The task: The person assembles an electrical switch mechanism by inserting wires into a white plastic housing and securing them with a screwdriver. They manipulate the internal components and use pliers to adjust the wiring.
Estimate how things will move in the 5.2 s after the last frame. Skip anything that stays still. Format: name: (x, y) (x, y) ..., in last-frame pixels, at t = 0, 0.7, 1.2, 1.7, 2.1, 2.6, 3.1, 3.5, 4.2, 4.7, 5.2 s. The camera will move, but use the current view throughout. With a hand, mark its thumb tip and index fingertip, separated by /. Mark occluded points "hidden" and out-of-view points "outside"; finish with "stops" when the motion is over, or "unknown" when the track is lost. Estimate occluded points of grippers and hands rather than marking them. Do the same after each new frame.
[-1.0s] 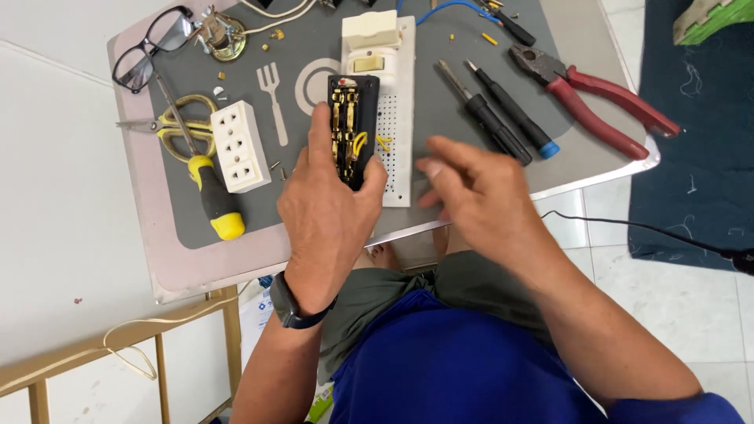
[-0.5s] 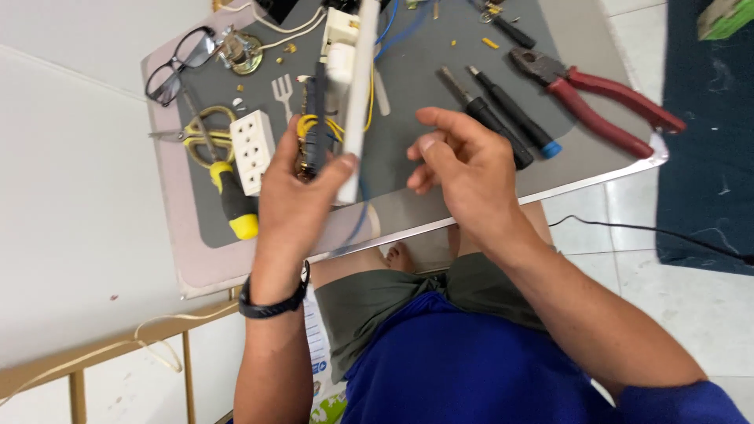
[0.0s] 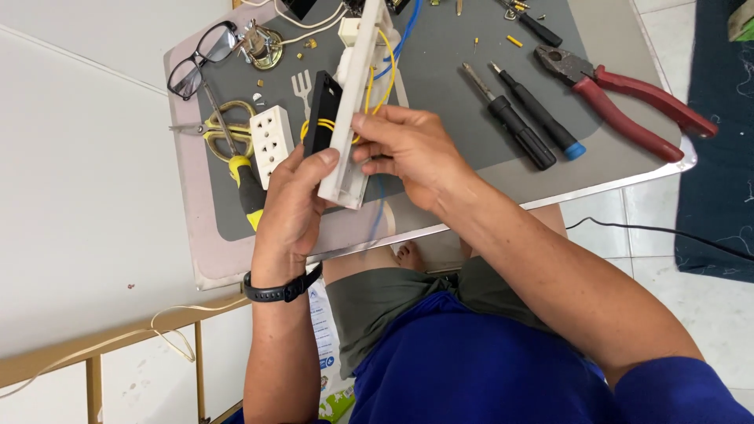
white switch board with black socket base and wires: (351, 104) (366, 95) (372, 84) (382, 91) (397, 94) (410, 98) (394, 112) (394, 102) (393, 95) (390, 96) (392, 114)
small metal screw: (304, 165) (304, 165) (304, 165) (304, 165) (304, 165) hidden hidden hidden hidden (327, 136) hidden
left hand: (333, 158)/(335, 145) (378, 170)/(321, 120) (427, 191)/(330, 137) (383, 190)/(351, 137) (361, 191)/(342, 153) (301, 169)/(315, 177) (296, 108)/(294, 126) (297, 167)/(288, 180) (298, 147)/(290, 167) (329, 144)/(321, 134) (349, 136)/(348, 127)
right hand: (354, 117)/(359, 132) (394, 110)/(390, 129) (400, 92)/(398, 81) (408, 106)/(404, 85) (417, 97)/(411, 62) (433, 101)/(418, 78) (415, 118)/(405, 78) (413, 114)/(419, 56) (415, 114)/(427, 44) (413, 119)/(436, 49) (415, 107)/(414, 70)

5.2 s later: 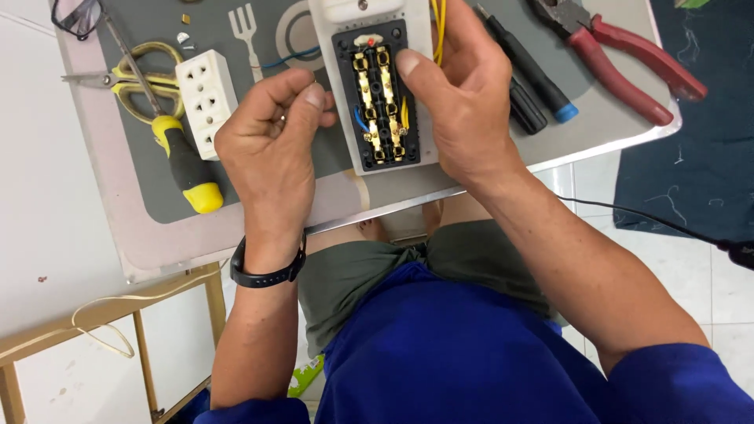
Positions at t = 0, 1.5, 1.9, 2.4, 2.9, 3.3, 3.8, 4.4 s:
white switch board with black socket base and wires: (372, 61) (372, 71) (362, 47) (359, 44) (364, 51) (384, 72) (397, 71) (398, 66)
small metal screw: hidden hidden (330, 114) (328, 114) (331, 114) (319, 120) (305, 129) hidden
left hand: (314, 91)/(311, 79) (323, 119)/(319, 101) (321, 130)/(318, 108) (319, 129)/(318, 108) (320, 128)/(317, 108) (315, 118)/(315, 107) (312, 146)/(303, 125) (375, 191)/(375, 180)
right hand: (404, 52)/(400, 1) (405, 63)/outside (399, 74)/outside (393, 76)/outside (399, 78)/outside (415, 55)/outside (431, 46)/outside (428, 42)/outside

